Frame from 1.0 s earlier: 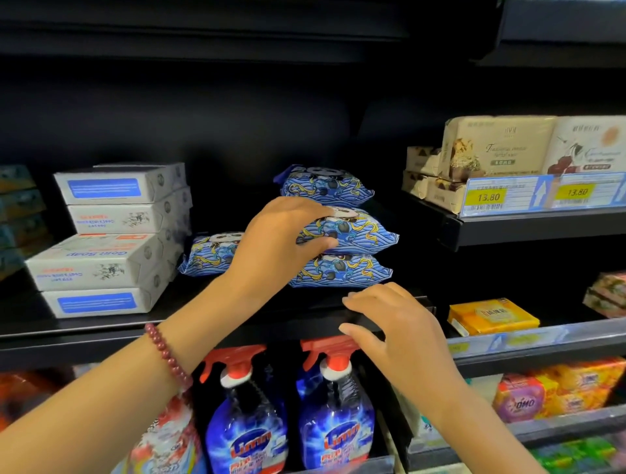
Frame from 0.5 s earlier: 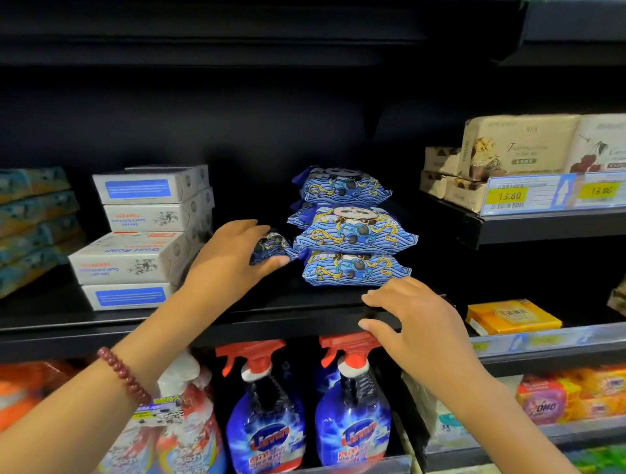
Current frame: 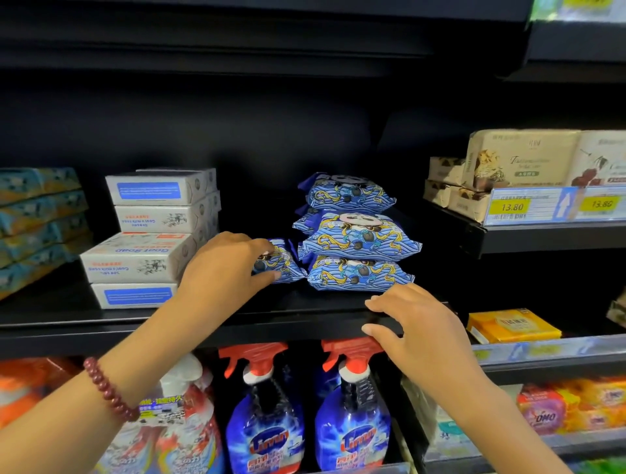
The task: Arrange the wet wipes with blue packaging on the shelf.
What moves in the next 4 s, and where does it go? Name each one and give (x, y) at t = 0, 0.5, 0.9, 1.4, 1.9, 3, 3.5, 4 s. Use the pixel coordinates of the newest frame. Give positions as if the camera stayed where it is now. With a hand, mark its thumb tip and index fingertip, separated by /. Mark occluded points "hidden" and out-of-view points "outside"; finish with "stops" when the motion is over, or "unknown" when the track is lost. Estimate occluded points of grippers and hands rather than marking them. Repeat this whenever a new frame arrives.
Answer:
blue panda wet wipes pack: (259, 262) (259, 266) (267, 215) (368, 204) (375, 206) (367, 206) stops
left hand: (280, 268)/(273, 240) (276, 283)/(252, 233) (291, 238)/(253, 188) (386, 218)/(367, 169) (371, 220)/(359, 182) (347, 284)/(341, 256) (303, 316)/(288, 269) (307, 315)/(289, 270)
right hand: (359, 323)/(362, 297) (358, 321)/(359, 296) (364, 343)/(369, 317) (360, 345)/(366, 315) (361, 346)/(365, 316) (391, 285)/(398, 268) (384, 284)/(400, 273) (371, 293)/(370, 291)

